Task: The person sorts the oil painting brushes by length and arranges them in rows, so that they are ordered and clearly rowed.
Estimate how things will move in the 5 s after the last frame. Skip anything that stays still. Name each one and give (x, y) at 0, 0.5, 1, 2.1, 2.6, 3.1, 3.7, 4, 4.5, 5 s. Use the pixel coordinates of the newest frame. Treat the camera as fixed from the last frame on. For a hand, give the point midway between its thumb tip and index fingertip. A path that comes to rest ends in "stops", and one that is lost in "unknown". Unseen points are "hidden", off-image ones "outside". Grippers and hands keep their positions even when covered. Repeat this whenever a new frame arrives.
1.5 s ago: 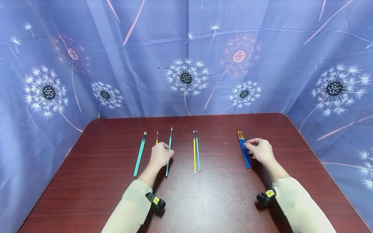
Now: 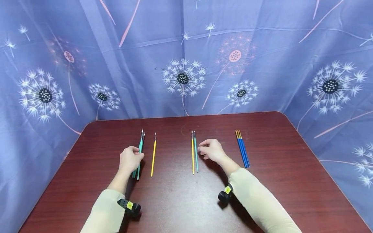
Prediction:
teal paintbrush: (140, 155) (131, 155) (127, 157) (136, 156) stops
teal paintbrush: (196, 151) (196, 152) (198, 152) (199, 152) (203, 150) (208, 149) (214, 150) (217, 151) (221, 150) (221, 152)
yellow paintbrush: (193, 153) (193, 153) (193, 153) (193, 153) (193, 153) (193, 153) (193, 153) (193, 153) (185, 152) (180, 155)
left hand: (142, 152) (133, 153) (128, 156) (134, 156) (136, 154) (145, 146) (168, 145) (179, 147) (190, 152) (186, 154)
right hand: (201, 147) (197, 150) (200, 151) (200, 150) (204, 149) (210, 148) (216, 148) (218, 149) (223, 148) (223, 149)

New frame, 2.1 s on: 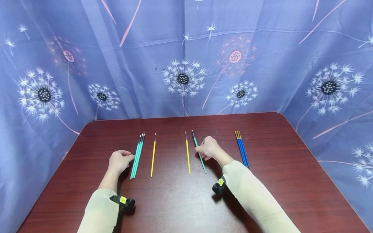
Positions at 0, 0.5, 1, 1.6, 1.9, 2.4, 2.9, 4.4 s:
teal paintbrush: (199, 152) (203, 151) (208, 150) (214, 150) (217, 151) (220, 150) (220, 152) (205, 154)
yellow paintbrush: (188, 153) (188, 153) (188, 153) (188, 153) (188, 153) (186, 152) (181, 155) (160, 152)
left hand: (134, 156) (135, 154) (145, 147) (168, 146) (179, 147) (190, 153) (186, 154) (162, 150)
right hand: (200, 150) (204, 149) (210, 148) (216, 149) (218, 149) (222, 149) (222, 149) (208, 151)

